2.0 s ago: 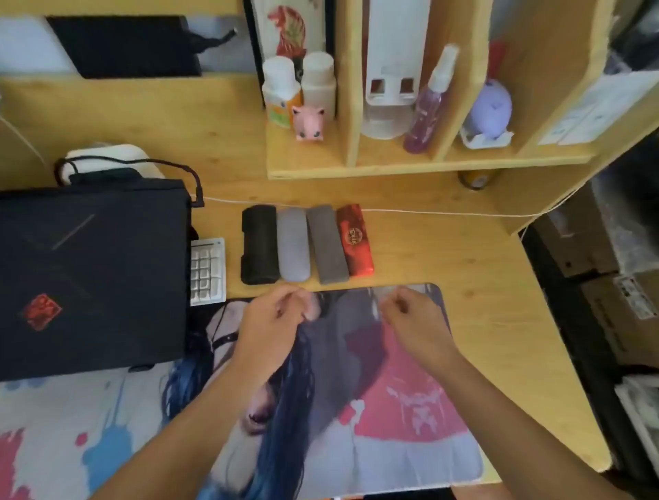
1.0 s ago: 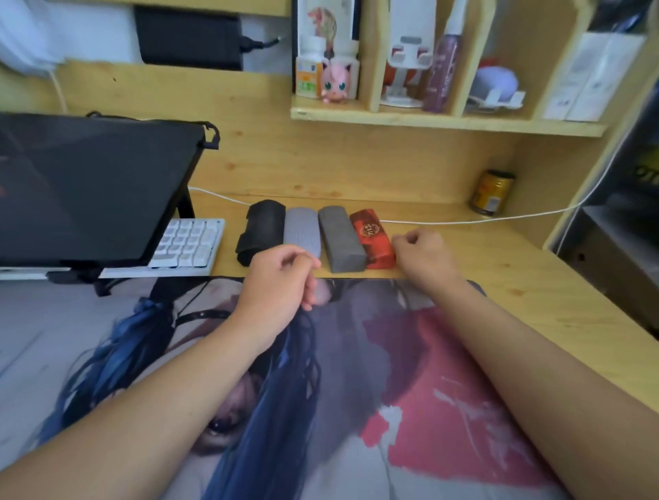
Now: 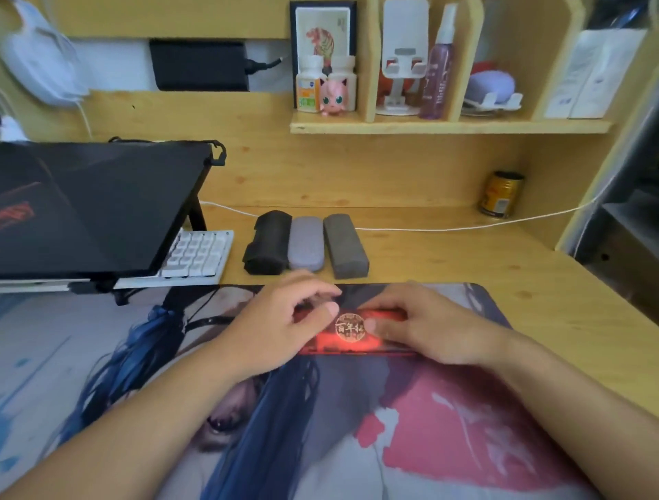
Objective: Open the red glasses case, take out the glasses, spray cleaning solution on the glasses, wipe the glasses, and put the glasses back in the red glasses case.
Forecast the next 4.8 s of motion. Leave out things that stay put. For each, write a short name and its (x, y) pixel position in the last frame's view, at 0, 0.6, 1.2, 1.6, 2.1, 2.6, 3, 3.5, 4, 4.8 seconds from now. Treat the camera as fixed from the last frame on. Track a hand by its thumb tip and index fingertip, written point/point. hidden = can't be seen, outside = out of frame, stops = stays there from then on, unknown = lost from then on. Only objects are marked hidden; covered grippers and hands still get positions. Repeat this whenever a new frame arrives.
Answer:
red glasses case: (350, 331) (382, 316) (374, 317) (376, 307) (359, 280) stops
brown-framed glasses: hidden hidden hidden (357, 292) (357, 292) (357, 292) (356, 291) (359, 283) (379, 359) (381, 360)
left hand: (337, 304)/(342, 293) (370, 338)/(372, 284) (354, 340)/(363, 285) (358, 340)/(348, 246) (345, 303)/(331, 235) (312, 283)/(316, 240) (276, 262)/(299, 261) (283, 264)/(306, 262) (347, 331)/(356, 327) (356, 329)/(362, 343)
right hand: (364, 324)/(355, 320) (406, 338)/(388, 288) (405, 330)/(388, 294) (415, 271)/(408, 289) (396, 239)/(393, 246) (374, 272)/(382, 279) (378, 269)/(373, 277) (375, 265)/(380, 271) (392, 335)/(395, 343) (418, 347)/(410, 349)

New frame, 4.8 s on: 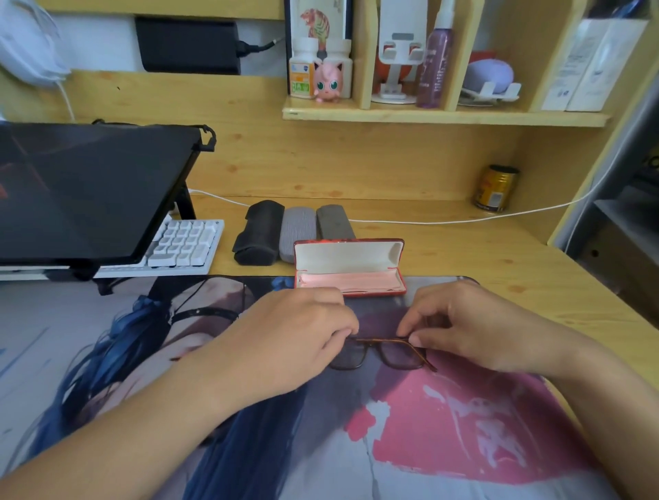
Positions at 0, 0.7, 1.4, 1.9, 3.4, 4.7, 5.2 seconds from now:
brown-framed glasses: (373, 352) (370, 346) (308, 316) (190, 314) (164, 304) stops
pink cleaning cloth: (349, 280) (349, 280) (349, 280) (349, 280) (377, 283) (459, 283) (465, 374)
left hand: (348, 320)/(353, 334) (337, 343)/(337, 349) (230, 330)/(238, 329) (116, 355)/(130, 362) (324, 281)/(330, 296) (429, 263)/(411, 292) (267, 276)/(279, 279)
right hand: (410, 339)/(402, 341) (402, 336)/(395, 338) (375, 319)/(372, 323) (243, 318)/(248, 312) (410, 276)/(401, 280) (470, 209)/(462, 234) (425, 270)/(418, 265)

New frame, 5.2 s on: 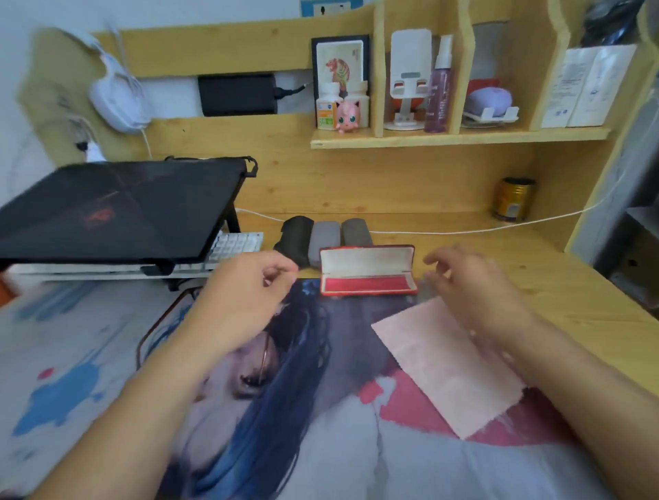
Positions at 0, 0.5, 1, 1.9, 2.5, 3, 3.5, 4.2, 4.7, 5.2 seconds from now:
brown-framed glasses: (191, 299) (229, 296) (393, 285) (346, 262) (354, 271) (358, 279) (361, 286) (357, 286) (344, 271) (359, 268)
purple spray bottle: (440, 89) (440, 89) (440, 89) (436, 92) (455, 140) (478, 200) (496, 248) (478, 265) (483, 271) (414, 285)
left hand: (293, 273)/(303, 275) (164, 312)/(176, 312) (304, 292)/(324, 269) (314, 240)/(320, 231) (314, 238)/(322, 230) (324, 249)/(332, 241) (326, 252)/(335, 247) (318, 248)/(324, 247) (308, 241)/(315, 230) (320, 248)/(325, 242)
right hand: (428, 272)/(424, 267) (272, 312)/(265, 310) (428, 222)/(423, 240) (437, 53)/(445, 31) (475, 84)/(467, 92) (430, 246)/(439, 255) (425, 230)/(453, 247) (466, 240)/(456, 246) (468, 255)/(446, 175) (409, 295)/(392, 230)

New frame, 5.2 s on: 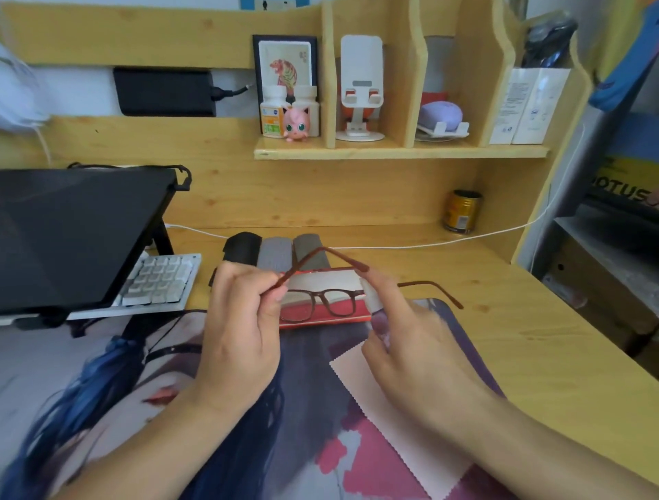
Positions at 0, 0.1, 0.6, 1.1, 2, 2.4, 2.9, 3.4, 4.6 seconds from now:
brown-framed glasses: (317, 301) (317, 301) (316, 301) (319, 302) (312, 280) (307, 274) (323, 308) (319, 325) (327, 354)
pink cleaning cloth: (396, 423) (396, 423) (396, 423) (396, 423) (396, 423) (396, 423) (396, 423) (396, 423) (423, 402)
purple spray bottle: (379, 314) (380, 317) (386, 309) (351, 323) (322, 343) (370, 317) (453, 265) (425, 243) (421, 246)
left hand: (269, 282)/(275, 276) (269, 284)/(275, 276) (269, 280)/(273, 277) (274, 278)/(276, 276) (267, 280)/(273, 281) (257, 279)/(262, 275) (272, 275)/(282, 277) (278, 286)/(288, 281) (293, 298)/(303, 287)
right hand: (376, 331)/(354, 258) (375, 333)/(354, 263) (373, 318)/(375, 242) (349, 339)/(333, 271) (339, 365)/(312, 302) (364, 321)/(365, 267) (440, 257)/(451, 240) (408, 243)/(424, 225) (406, 306)/(435, 328)

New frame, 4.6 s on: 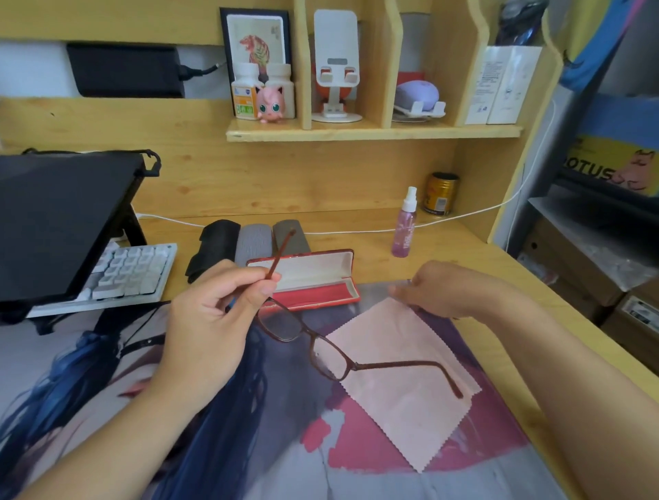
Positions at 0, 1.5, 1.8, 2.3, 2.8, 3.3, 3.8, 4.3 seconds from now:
brown-framed glasses: (308, 336) (324, 359) (330, 377) (334, 398) (334, 367) (313, 397) (322, 404) (328, 374)
pink cleaning cloth: (404, 376) (286, 334) (294, 358) (299, 373) (297, 358) (305, 375) (299, 374) (289, 360)
left hand: (272, 281)/(281, 270) (282, 285)/(293, 278) (303, 301)/(312, 296) (320, 313)/(325, 308) (302, 296)/(313, 290) (305, 305)/(317, 304) (318, 305)/(327, 295) (295, 289)/(310, 287)
right hand: (387, 287)/(415, 307) (310, 290)/(309, 326) (288, 344)/(298, 329) (289, 374)/(277, 357) (301, 341)/(293, 341) (307, 386)/(299, 381) (287, 372)/(277, 361) (291, 323)/(278, 335)

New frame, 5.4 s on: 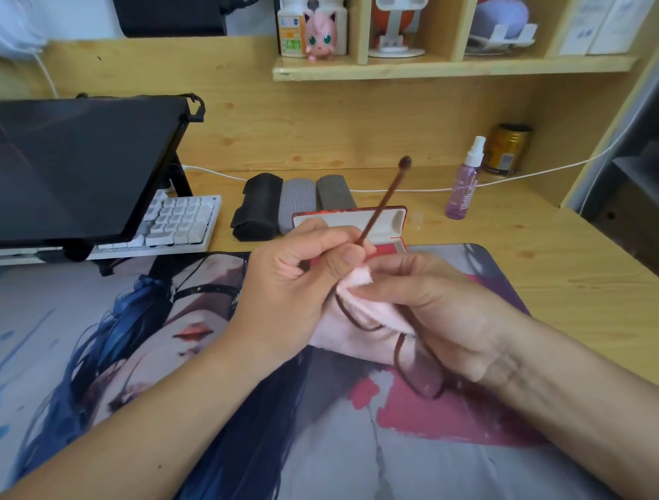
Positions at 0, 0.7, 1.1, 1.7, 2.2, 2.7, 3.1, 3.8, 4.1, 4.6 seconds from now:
brown-framed glasses: (392, 332) (372, 390) (391, 331) (357, 305) (370, 322) (375, 325) (374, 325) (373, 360) (388, 329) (389, 359)
pink cleaning cloth: (360, 315) (368, 354) (368, 315) (418, 229) (420, 262) (403, 269) (361, 287) (346, 331) (350, 318) (363, 333)
left hand: (359, 247)/(377, 248) (377, 264)/(391, 266) (361, 243)/(371, 245) (314, 219)/(329, 222) (337, 238)/(349, 233) (341, 239)/(354, 239) (338, 235)/(353, 230) (363, 254)/(376, 260) (348, 240)/(366, 251) (379, 263)/(389, 258)
right hand: (342, 302)/(331, 292) (343, 352)/(334, 346) (350, 280)/(332, 280) (462, 165)/(423, 180) (429, 198)/(445, 206) (419, 190)/(392, 233) (371, 295)/(363, 269) (339, 330)/(330, 274) (346, 314)/(332, 262) (349, 334)/(330, 291)

